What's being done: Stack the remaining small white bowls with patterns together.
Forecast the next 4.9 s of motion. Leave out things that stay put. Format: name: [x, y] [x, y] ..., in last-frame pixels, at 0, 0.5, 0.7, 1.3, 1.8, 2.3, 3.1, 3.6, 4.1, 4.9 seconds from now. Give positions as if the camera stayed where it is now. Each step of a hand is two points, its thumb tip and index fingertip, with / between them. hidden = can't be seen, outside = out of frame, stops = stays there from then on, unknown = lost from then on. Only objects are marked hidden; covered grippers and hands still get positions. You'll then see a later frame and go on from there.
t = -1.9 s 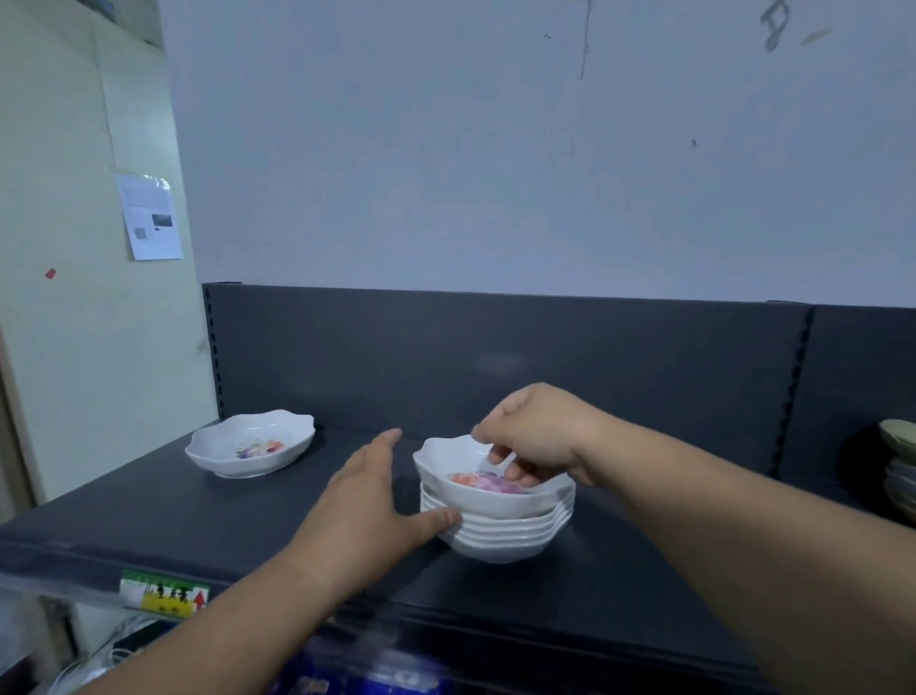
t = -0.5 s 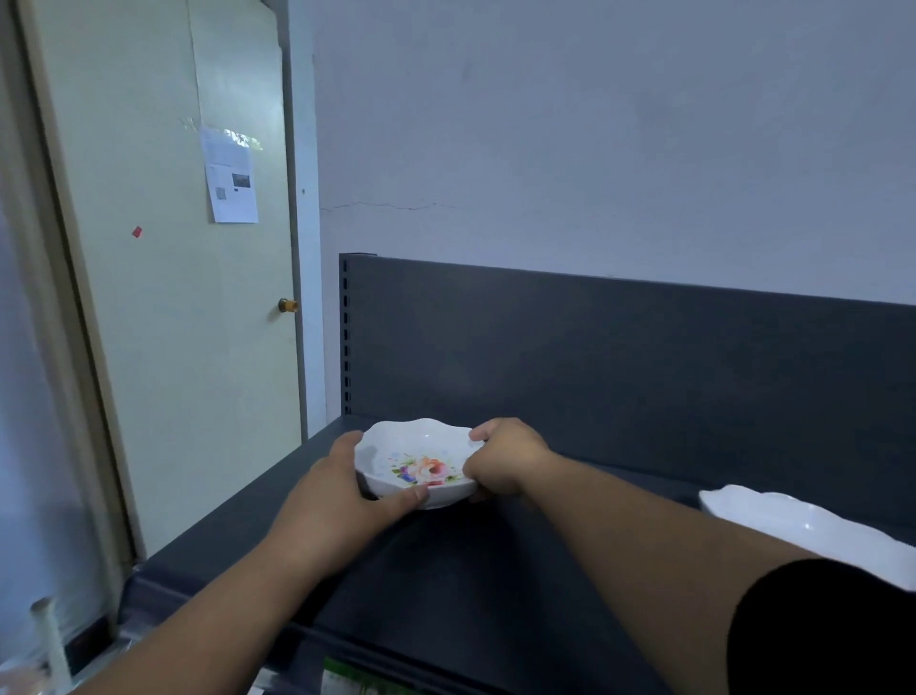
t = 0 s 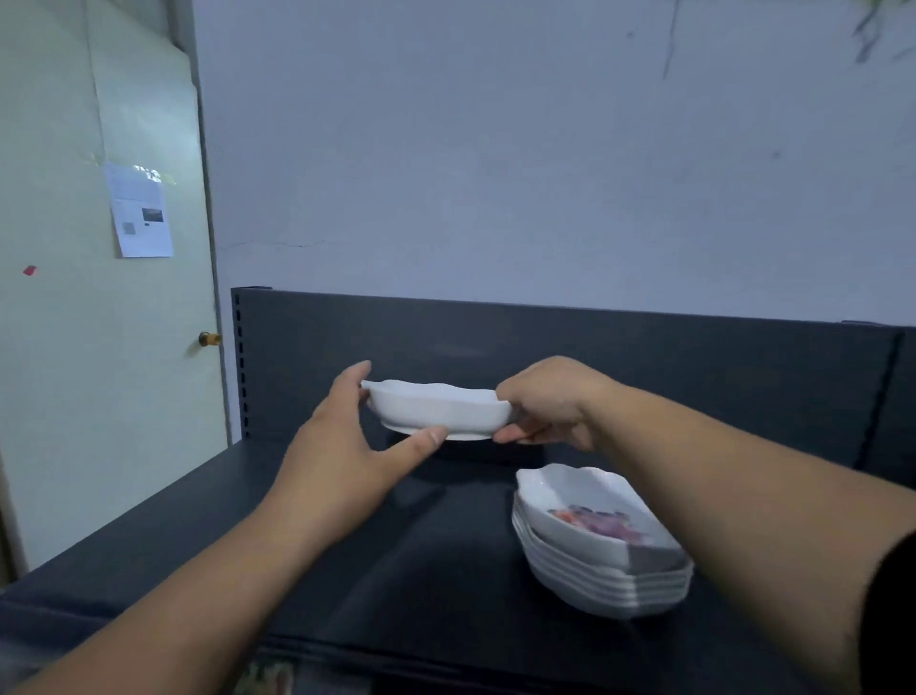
white floral scalloped bowl: [438, 408] [633, 473] [641, 496] [642, 506] [630, 511] [592, 500] [646, 490] [675, 492] [661, 486] [661, 486]
tall stack of white floral bowls: [601, 552] [601, 552] [601, 552] [601, 552] [601, 552] [594, 565] [639, 551] [667, 555] [654, 531] [654, 531]
left hand: [440, 430]/[370, 348] [674, 521]/[568, 399] [694, 558]/[584, 425] [674, 574]/[574, 455] [613, 522]/[521, 465] [603, 492]/[516, 477] [626, 461]/[581, 462] [690, 462]/[612, 421] outside outside
right hand: [501, 403]/[491, 405] [680, 456]/[671, 460] [665, 463]/[660, 483] [683, 463]/[703, 491] [725, 495]/[704, 448] [650, 506]/[649, 469] [692, 513]/[697, 481] [741, 502]/[783, 472] outside outside

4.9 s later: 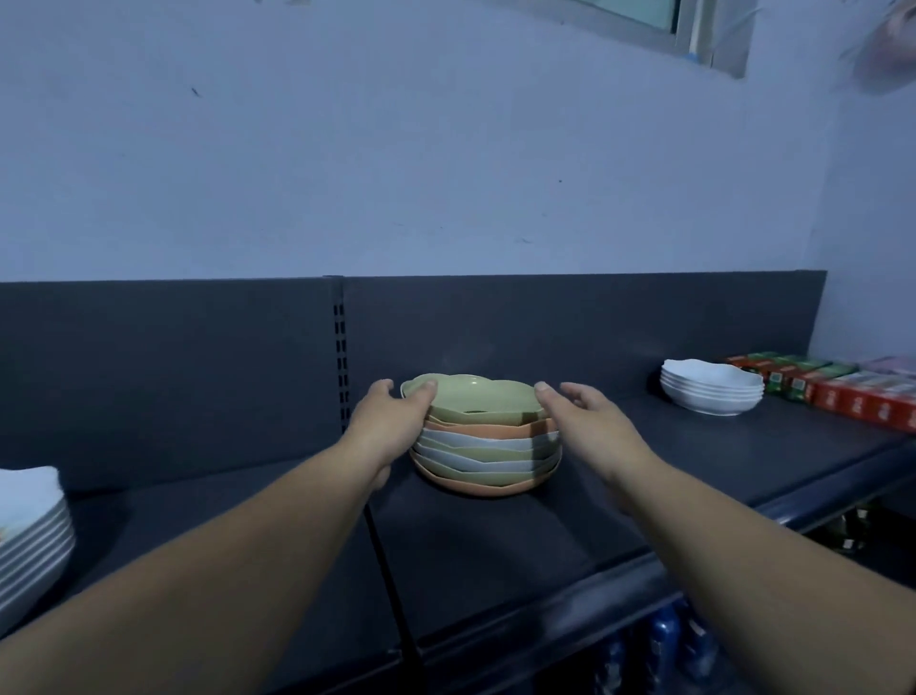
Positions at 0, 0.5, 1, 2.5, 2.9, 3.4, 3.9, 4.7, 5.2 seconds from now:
stack of green, orange and gray plates: [484, 434] [482, 433] [437, 432] [317, 480] [312, 479] [313, 489] [314, 484] [281, 481] [281, 484]
left hand: [429, 377]/[389, 379] [425, 379]/[443, 410] [365, 382]/[358, 396] [221, 404]/[248, 446] [220, 389]/[202, 397] [260, 406]/[268, 452] [242, 420]/[252, 442] [205, 414]/[223, 446] [217, 405]/[201, 450]
right hand: [537, 384]/[557, 383] [521, 403]/[523, 400] [493, 413]/[482, 384] [371, 379]/[368, 421] [374, 384]/[368, 425] [357, 365]/[380, 408] [362, 417]/[389, 401] [328, 402]/[371, 396] [325, 408]/[371, 396]

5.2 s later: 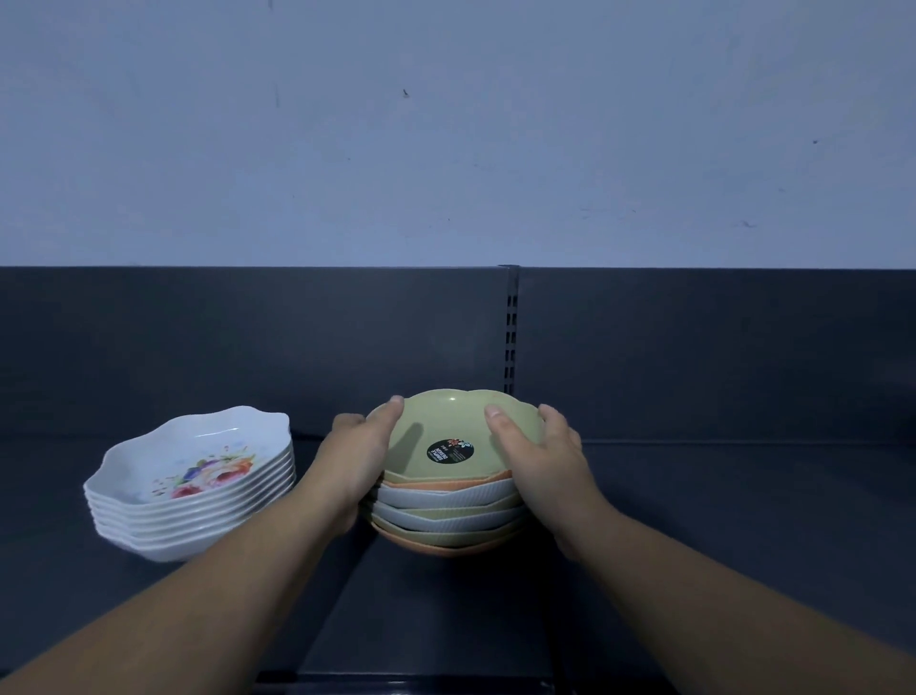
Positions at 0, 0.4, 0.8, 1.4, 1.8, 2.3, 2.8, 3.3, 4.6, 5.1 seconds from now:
stack of green, orange and gray plates: [449, 470] [450, 466] [445, 468] [445, 472] [448, 470] [453, 467] [398, 457] stops
short stack of white floral bowls: hidden hidden hidden hidden hidden hidden outside outside outside [715, 477]
left hand: [403, 386]/[386, 422] [435, 426]/[386, 435] [425, 386]/[392, 390] [417, 392]/[376, 425] [456, 420]/[390, 382] [476, 488]/[392, 405] [697, 447]/[620, 375] outside outside/[914, 391] [718, 494]/[670, 446]
right hand: [496, 404]/[540, 396] [487, 431]/[519, 405] [457, 450]/[520, 395] [470, 446]/[519, 398] [479, 451]/[528, 393] [473, 500]/[507, 409] [682, 486]/[695, 409] outside outside [737, 492]/[736, 424]

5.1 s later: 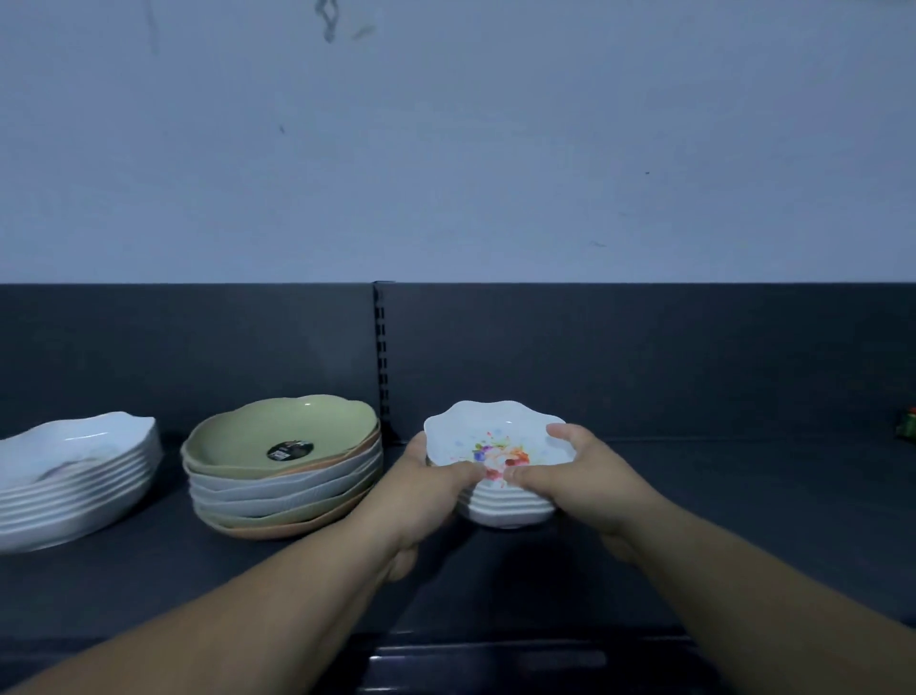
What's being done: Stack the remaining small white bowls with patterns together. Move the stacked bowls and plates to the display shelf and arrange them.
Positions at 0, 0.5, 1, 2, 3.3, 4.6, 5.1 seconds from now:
short stack of white floral bowls: [499, 461] [472, 495] [481, 493] [479, 493] [479, 482] [454, 545] hidden
left hand: [486, 474]/[468, 436] [446, 514]/[444, 480] [476, 508]/[455, 471] [500, 480]/[440, 421] [446, 456]/[440, 436] [371, 533]/[364, 520] unknown
right hand: [502, 472]/[540, 417] [478, 505]/[524, 450] [467, 543]/[519, 449] [489, 525]/[511, 436] [500, 458]/[538, 433] [500, 499]/[489, 434] unknown

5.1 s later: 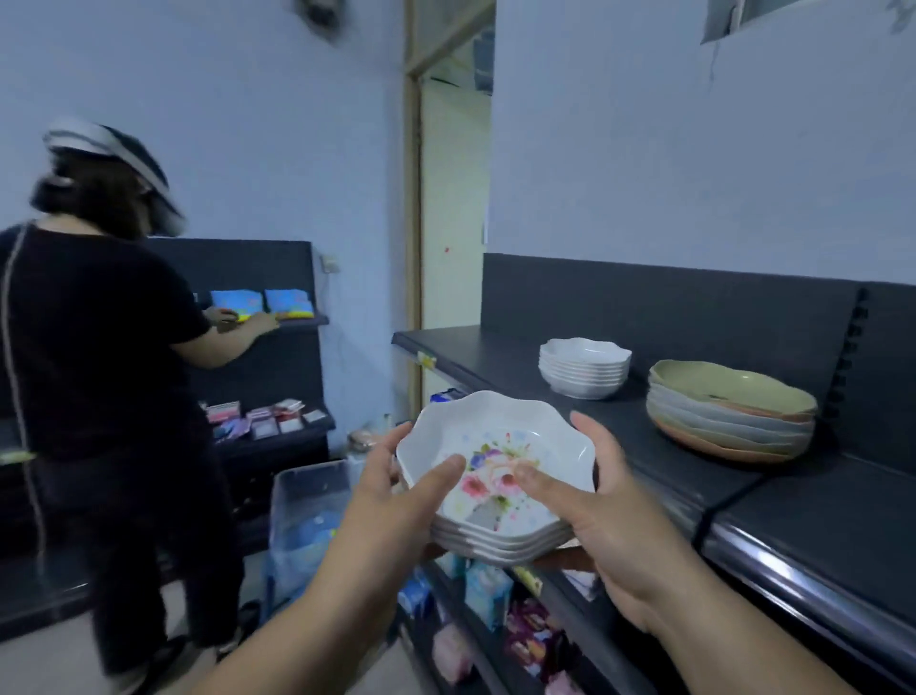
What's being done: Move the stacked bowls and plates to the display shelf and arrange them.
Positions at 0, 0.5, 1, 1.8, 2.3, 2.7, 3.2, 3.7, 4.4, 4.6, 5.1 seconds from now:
short stack of white floral bowls: [495, 476] outside outside outside outside outside outside outside outside outside outside
left hand: [459, 457]/[433, 419] outside outside outside outside outside outside outside outside outside outside
right hand: [516, 470]/[565, 406] outside outside outside outside outside outside outside outside outside outside

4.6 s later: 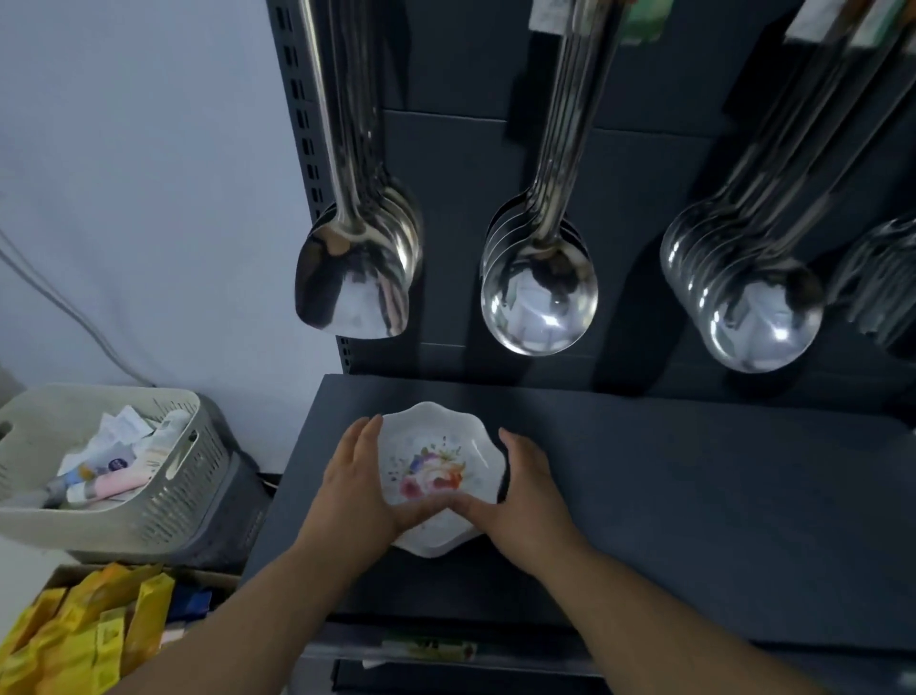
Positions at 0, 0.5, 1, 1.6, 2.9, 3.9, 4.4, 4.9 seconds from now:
short stack of white floral bowls: [434, 476] [524, 550] hidden hidden hidden hidden hidden hidden
left hand: [457, 500]/[385, 408] outside/[826, 459] unknown
right hand: [445, 496]/[499, 424] outside unknown

